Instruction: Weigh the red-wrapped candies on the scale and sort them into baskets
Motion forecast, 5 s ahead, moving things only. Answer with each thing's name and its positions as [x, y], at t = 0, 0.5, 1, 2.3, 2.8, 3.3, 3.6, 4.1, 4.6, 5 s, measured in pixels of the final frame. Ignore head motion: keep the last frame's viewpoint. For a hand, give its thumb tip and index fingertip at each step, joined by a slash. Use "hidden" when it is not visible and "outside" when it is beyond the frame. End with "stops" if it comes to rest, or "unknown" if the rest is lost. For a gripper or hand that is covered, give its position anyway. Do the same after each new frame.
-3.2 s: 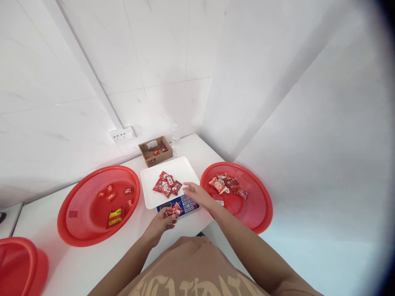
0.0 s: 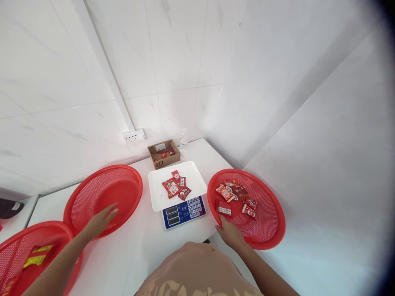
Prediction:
red plastic basket: [105, 201] [113, 196] stops
dark red candy packet: [185, 192] [185, 192] [185, 187] [138, 197] hidden hidden hidden hidden hidden hidden
red candy with white circle: [176, 174] [176, 174] [176, 174] [181, 178] [131, 188] [117, 196] stops
small dark red candy with white label: [183, 181] [183, 181] [184, 180] [133, 193] stops
left hand: [112, 209]/[113, 205] [161, 195]/[158, 184] [184, 191]/[185, 183] [176, 180]/[183, 176] [137, 186]/[133, 179] [164, 195]/[160, 185] [174, 202]/[173, 194] [190, 208]/[191, 203] [202, 209]/[204, 206] [224, 199]/[221, 197]
right hand: [218, 225]/[218, 214] [218, 224]/[218, 214] [219, 225]/[218, 215] [220, 225]/[218, 214] [216, 221]/[217, 210] [227, 208]/[225, 199] [319, 222]/[306, 198] [316, 206]/[298, 191] [238, 204]/[237, 205] [239, 197]/[237, 197]

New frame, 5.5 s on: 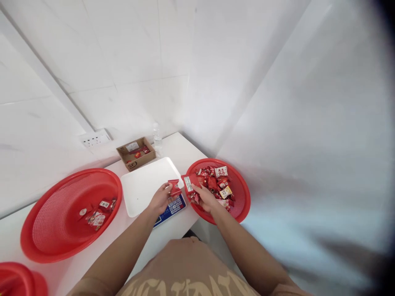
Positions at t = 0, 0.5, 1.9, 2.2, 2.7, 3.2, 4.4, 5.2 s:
large red square candy packet: [191, 183] [158, 186] stops
small red candy packet: [174, 187] [134, 187] stops
small red and white candy: hidden [172, 189] [156, 172] stops
red candy with gold label: hidden hidden hidden hidden hidden hidden [226, 185] [169, 172]
red patterned candy packet: hidden hidden hidden [206, 192] [169, 193] [171, 197] [138, 200] [164, 213]
left hand: [173, 183]/[172, 184] [148, 184]/[142, 179] [155, 188]/[155, 181] [150, 192]/[151, 187] [173, 193]/[172, 187] [170, 197]/[170, 195] [138, 201]/[138, 200] [168, 214]/[168, 214]
right hand: [189, 184]/[190, 185] [168, 181]/[171, 175] [205, 202]/[202, 189] [206, 194]/[205, 188] [174, 185]/[178, 187] [179, 192]/[179, 192] [224, 187]/[224, 185] [167, 214]/[166, 205]

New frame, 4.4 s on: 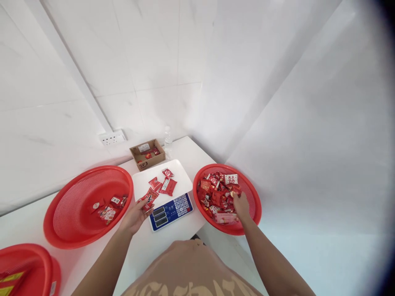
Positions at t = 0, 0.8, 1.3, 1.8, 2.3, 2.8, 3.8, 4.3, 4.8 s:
red plastic basket: [90, 206] [90, 206] [90, 206] [90, 206] [90, 206] [90, 206] [90, 207] [89, 226] [88, 246]
red candy with gold label: [235, 192] [178, 174] stops
red patterned candy packet: [148, 198] [173, 213] [185, 220] [199, 198] hidden hidden hidden hidden hidden
left hand: [149, 199]/[149, 198] [178, 214]/[177, 214] [187, 219]/[183, 222] [176, 209]/[175, 205] [161, 199]/[161, 189] [168, 190]/[167, 178] [80, 223]/[71, 219] unknown
right hand: [234, 193]/[233, 191] [176, 214]/[174, 206] [184, 219]/[186, 219] [200, 196]/[201, 197] [195, 213]/[197, 196] [198, 211]/[197, 197] stops

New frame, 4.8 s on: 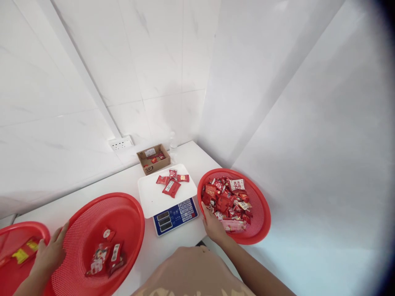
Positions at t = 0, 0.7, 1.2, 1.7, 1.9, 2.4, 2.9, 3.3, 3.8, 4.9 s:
red plastic basket: [96, 247] [97, 266] [69, 264] [64, 258] [58, 257] [42, 257] [21, 256] [21, 256] [21, 256] hidden
red plastic basket: hidden hidden hidden [26, 227] [26, 227] [26, 227] [101, 202] stops
large red square candy packet: [172, 188] [172, 188] [172, 188] [172, 188] [172, 188] [172, 188] [172, 188] [172, 188] [173, 188] [119, 194]
small red candy packet: [162, 180] [162, 180] [162, 180] [162, 180] [162, 180] [162, 180] [162, 180] [162, 180] [162, 180] [146, 181]
left hand: [59, 248]/[68, 218] [124, 214]/[125, 220] [128, 245]/[130, 250] [113, 241]/[119, 214] unknown

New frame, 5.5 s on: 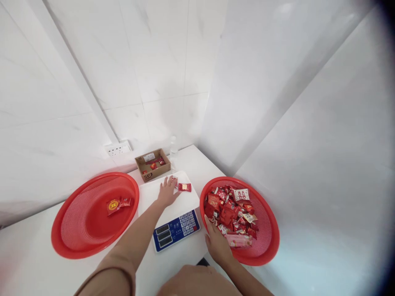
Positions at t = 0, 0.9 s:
small red and white candy: [173, 182] [116, 209]
red candy with gold label: [185, 187] [124, 204]
left hand: [179, 191]/[176, 180] [124, 209]/[117, 204]

